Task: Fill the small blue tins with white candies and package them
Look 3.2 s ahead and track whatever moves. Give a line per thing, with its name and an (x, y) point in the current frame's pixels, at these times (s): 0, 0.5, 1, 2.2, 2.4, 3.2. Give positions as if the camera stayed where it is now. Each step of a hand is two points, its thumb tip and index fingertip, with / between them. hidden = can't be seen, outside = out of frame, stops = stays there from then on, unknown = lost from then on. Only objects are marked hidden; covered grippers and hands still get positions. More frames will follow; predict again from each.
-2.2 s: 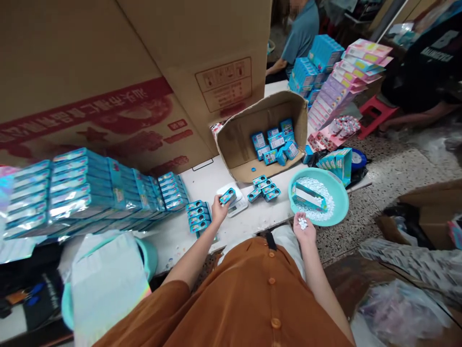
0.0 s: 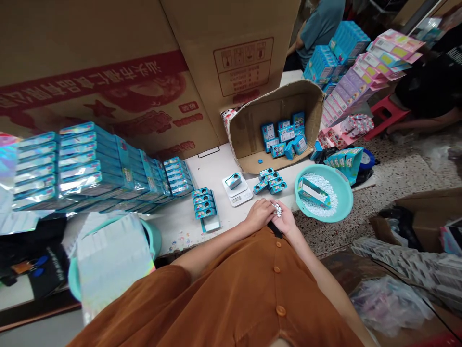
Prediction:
left hand: (276, 214)/(275, 212) (278, 217)/(280, 215) (273, 213)/(274, 214) (273, 211)/(274, 208) (272, 210)/(274, 209) (245, 186)/(246, 185)

